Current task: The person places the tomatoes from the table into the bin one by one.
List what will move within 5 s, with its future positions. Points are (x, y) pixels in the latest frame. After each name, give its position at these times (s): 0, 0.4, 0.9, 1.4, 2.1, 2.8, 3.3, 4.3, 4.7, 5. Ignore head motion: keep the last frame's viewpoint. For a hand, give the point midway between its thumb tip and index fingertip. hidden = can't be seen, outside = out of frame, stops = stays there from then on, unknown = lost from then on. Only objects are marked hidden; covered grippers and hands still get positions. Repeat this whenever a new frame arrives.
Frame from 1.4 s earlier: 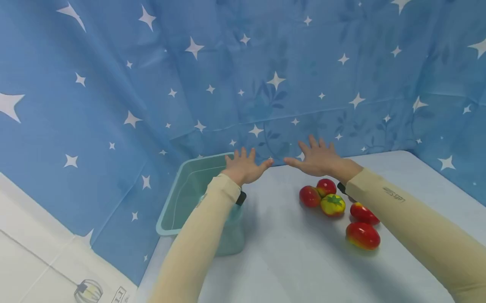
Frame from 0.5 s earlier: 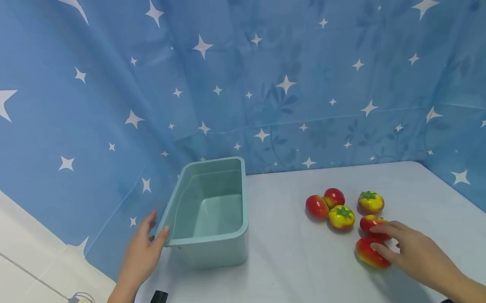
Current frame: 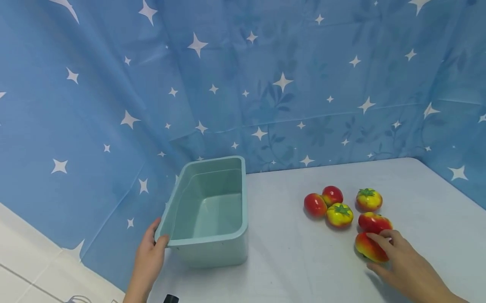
teal plastic bin: (210, 212) (221, 210) (222, 209) (224, 210) (231, 209) stops
oblong red-yellow tomato: (371, 247) (367, 247) (345, 211) (307, 175) (255, 181) (226, 205) (253, 230) stops
round red-yellow tomato: (315, 205) (315, 205) (315, 205) (315, 205) (315, 205) (315, 205) (315, 205) (312, 204) (309, 206) (306, 191)
left hand: (164, 225) (178, 222) (180, 222) (181, 216) (187, 215) (186, 216) (186, 215) (185, 218) (190, 226) (190, 226)
right hand: (372, 258) (371, 255) (347, 212) (311, 173) (256, 180) (226, 207) (244, 187) (312, 203) (310, 209) (306, 192)

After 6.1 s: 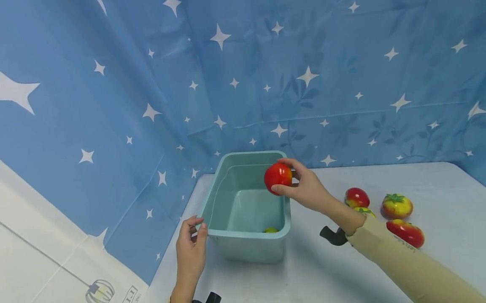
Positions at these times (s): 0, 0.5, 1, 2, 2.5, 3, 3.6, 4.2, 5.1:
round red-yellow tomato: (278, 178) (256, 191) (270, 221) stops
yellow-topped tomato with red underside: (364, 214) (364, 214) (364, 214) (364, 214) (356, 218) (354, 220) (356, 213) (351, 200) (309, 181)
right hand: (279, 176) (257, 189) (247, 201) (350, 195) (357, 216) (355, 222) (356, 214) (348, 197) (309, 179)

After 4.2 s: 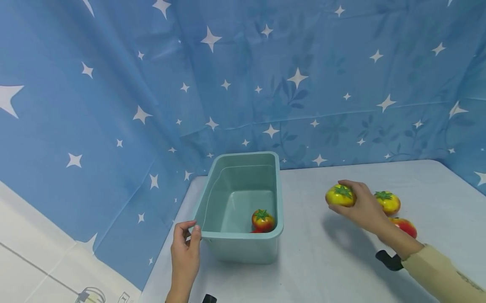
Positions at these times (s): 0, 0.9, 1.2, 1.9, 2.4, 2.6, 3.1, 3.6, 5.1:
yellow-topped tomato with red underside: (340, 197) (301, 180) (292, 174) (267, 174) (255, 176) (251, 182) (246, 190) (228, 225) (228, 225)
right hand: (339, 195) (301, 178) (292, 172) (266, 172) (254, 176) (249, 181) (245, 188) (249, 188) (385, 204)

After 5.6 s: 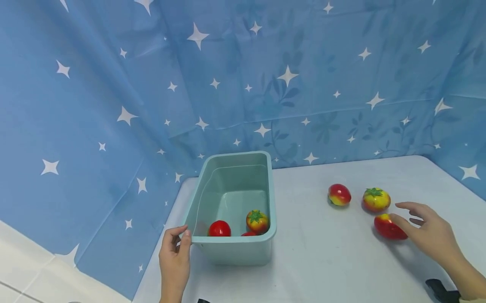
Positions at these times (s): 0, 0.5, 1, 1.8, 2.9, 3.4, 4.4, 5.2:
oblong red tomato: (390, 227) (388, 225) (388, 222) (387, 220) (368, 204) (332, 185) (273, 167) (237, 188)
right hand: (398, 213) (395, 221) (396, 224) (396, 221) (374, 202) (340, 184) (278, 167) (240, 189)

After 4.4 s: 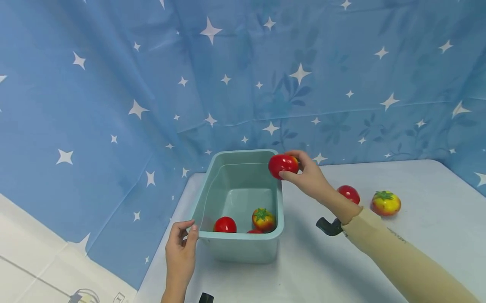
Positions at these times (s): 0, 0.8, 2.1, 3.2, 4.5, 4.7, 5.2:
oblong red tomato: (283, 166) (246, 185) (249, 204) stops
small red-yellow tomato: (348, 196) (348, 196) (348, 196) (345, 197) (340, 191) (335, 189) (319, 188)
right hand: (287, 166) (247, 186) (316, 157) (340, 189) (340, 191) (334, 189) (319, 187)

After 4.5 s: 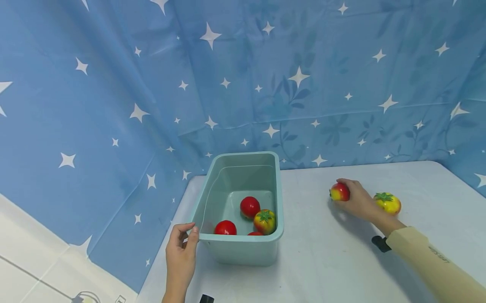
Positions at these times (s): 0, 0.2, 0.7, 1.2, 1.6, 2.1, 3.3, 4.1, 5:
small red-yellow tomato: (339, 193) (334, 191) (319, 190) (301, 186) (290, 180) (287, 164) (253, 181) (234, 190) (234, 190)
right hand: (340, 193) (334, 191) (318, 189) (301, 186) (289, 179) (286, 162) (251, 180) (284, 172) (360, 177)

